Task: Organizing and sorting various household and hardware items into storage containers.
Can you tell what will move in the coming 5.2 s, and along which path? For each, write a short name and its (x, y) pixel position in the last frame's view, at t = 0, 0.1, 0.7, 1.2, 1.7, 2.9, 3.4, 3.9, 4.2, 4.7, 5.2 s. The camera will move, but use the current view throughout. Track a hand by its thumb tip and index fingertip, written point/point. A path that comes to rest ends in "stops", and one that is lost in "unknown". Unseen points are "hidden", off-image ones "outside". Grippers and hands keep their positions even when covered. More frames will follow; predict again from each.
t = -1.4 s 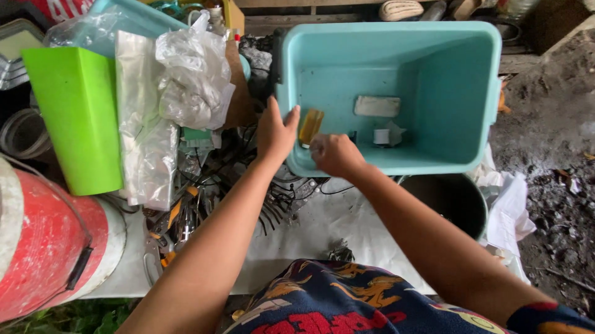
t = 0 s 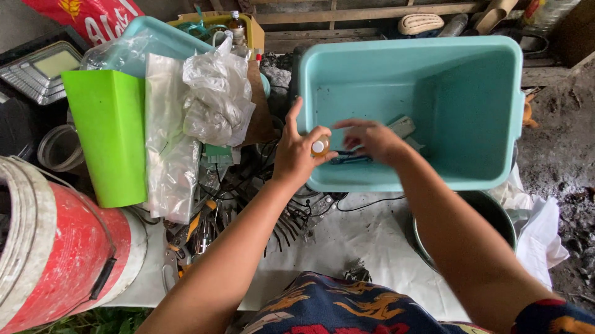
small bottle of amber liquid: (320, 147) (319, 150) (319, 137) (304, 99) (270, 163) (264, 217) stops
white USB charger: (387, 153) (387, 153) (381, 147) (375, 126) (261, 170) (269, 163) (289, 142) (283, 163) hidden hidden hidden
left hand: (335, 154)/(326, 135) (334, 158)/(325, 140) (333, 146)/(322, 133) (312, 82)/(301, 80) (278, 126)/(276, 124) (299, 125)/(303, 106) (318, 120)/(304, 103) (276, 149)/(272, 151) (290, 155)/(281, 135) (314, 117)/(296, 105) (312, 127)/(298, 116)
right hand: (347, 131)/(336, 127) (374, 126)/(375, 121) (378, 146)/(389, 133) (365, 108)/(375, 97) (333, 96)/(314, 105) (313, 128)/(321, 104) (321, 123)/(324, 99) (326, 153)/(325, 144) (325, 169)/(326, 162) (347, 161)/(346, 160) (410, 135)/(416, 139)

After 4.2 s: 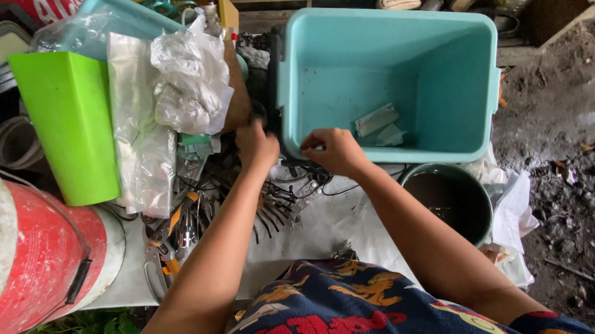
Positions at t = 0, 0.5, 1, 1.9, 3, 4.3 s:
large teal plastic bin: (388, 85) (385, 91) (386, 94) (383, 95) (381, 85) (377, 96)
folded paper leaflet: (376, 120) (376, 120) (376, 120) (371, 123) (338, 93) (264, 234)
crumpled white paper scrap: (389, 136) (389, 136) (389, 136) (350, 136) (365, 93) (321, 204)
left hand: (270, 141)/(260, 121) (293, 100)/(274, 89) (291, 111)/(276, 100) (286, 111)/(272, 102) (294, 116)/(264, 80) (303, 110)/(302, 110)
right hand: (306, 153)/(306, 146) (328, 145)/(327, 144) (388, 117)/(394, 121) (353, 146)/(357, 134) (351, 89)/(354, 90) (348, 115)/(347, 121)

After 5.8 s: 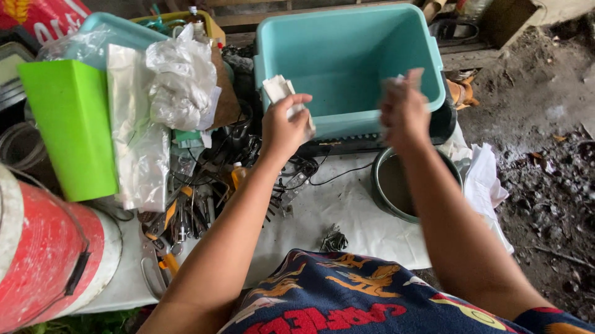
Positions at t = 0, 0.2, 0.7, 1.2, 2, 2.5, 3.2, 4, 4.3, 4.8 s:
folded paper leaflet: (284, 100) (295, 110) (304, 104) (293, 102) (276, 91) (286, 93) (301, 92) (254, 111) (222, 123) (228, 150)
crumpled white paper scrap: (395, 85) (442, 121) (452, 139) (449, 140) (440, 141) stops
left hand: (307, 108)/(309, 96) (312, 115)/(316, 106) (308, 109)/(284, 78) (291, 101)/(292, 97) (282, 73)/(286, 71) (269, 84)/(287, 84) (268, 87)/(282, 89) (255, 112)/(255, 114) (235, 130)/(196, 112) (286, 106)/(266, 96)
right hand: (415, 71)/(389, 95) (494, 83)/(464, 106) (457, 144)/(458, 131) (412, 83)/(408, 74) (288, 111)/(290, 102) (311, 98)/(317, 88) (337, 82)/(339, 82) (287, 130)/(281, 125) (300, 133)/(296, 122) (315, 148)/(307, 140)

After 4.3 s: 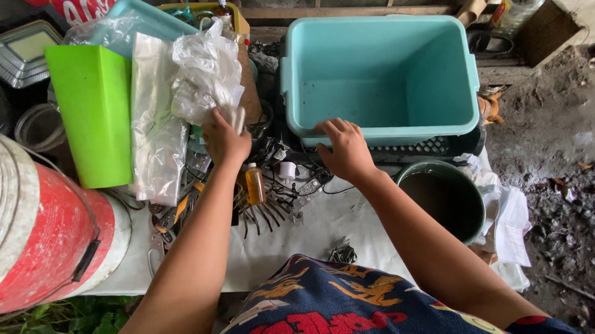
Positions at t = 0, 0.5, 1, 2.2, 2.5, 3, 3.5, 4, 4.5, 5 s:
large teal plastic bin: (381, 79) (389, 81) (390, 88) (396, 91) (394, 93) (375, 84) (375, 84) (375, 84) (402, 80) (473, 48)
folded paper leaflet: (236, 121) (241, 152) stops
blue disposable razors: hidden (339, 133) (339, 133) (329, 137) (332, 115) (314, 81) (219, 129) hidden hidden hidden
left hand: (250, 129)/(211, 107) (306, 109)/(285, 96) (302, 127)/(280, 97) (304, 149)/(282, 116) (304, 137)/(283, 104) (311, 107)/(294, 91) (230, 134)/(230, 135) (245, 141)/(230, 132) (305, 103)/(297, 98) (340, 30)/(324, 29)
right hand: (319, 142)/(316, 130) (333, 158)/(326, 150) (381, 132)/(375, 127) (340, 146)/(344, 141) (340, 126)/(342, 128) (326, 99)/(325, 94) (282, 153)/(278, 131) (329, 156)/(326, 151) (448, 128)/(450, 104) (524, 39)/(546, 29)

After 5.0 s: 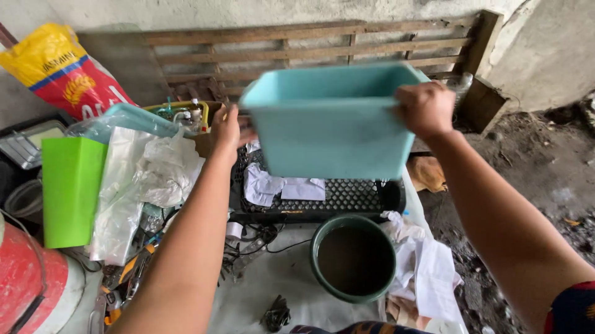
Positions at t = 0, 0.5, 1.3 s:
large teal plastic bin: (333, 121) (434, 68) (451, 85)
left hand: (240, 110)/(235, 110) (286, 145)/(286, 140) (308, 127)/(310, 124)
right hand: (386, 112)/(399, 104) (454, 100)/(437, 119) (430, 128)/(416, 130)

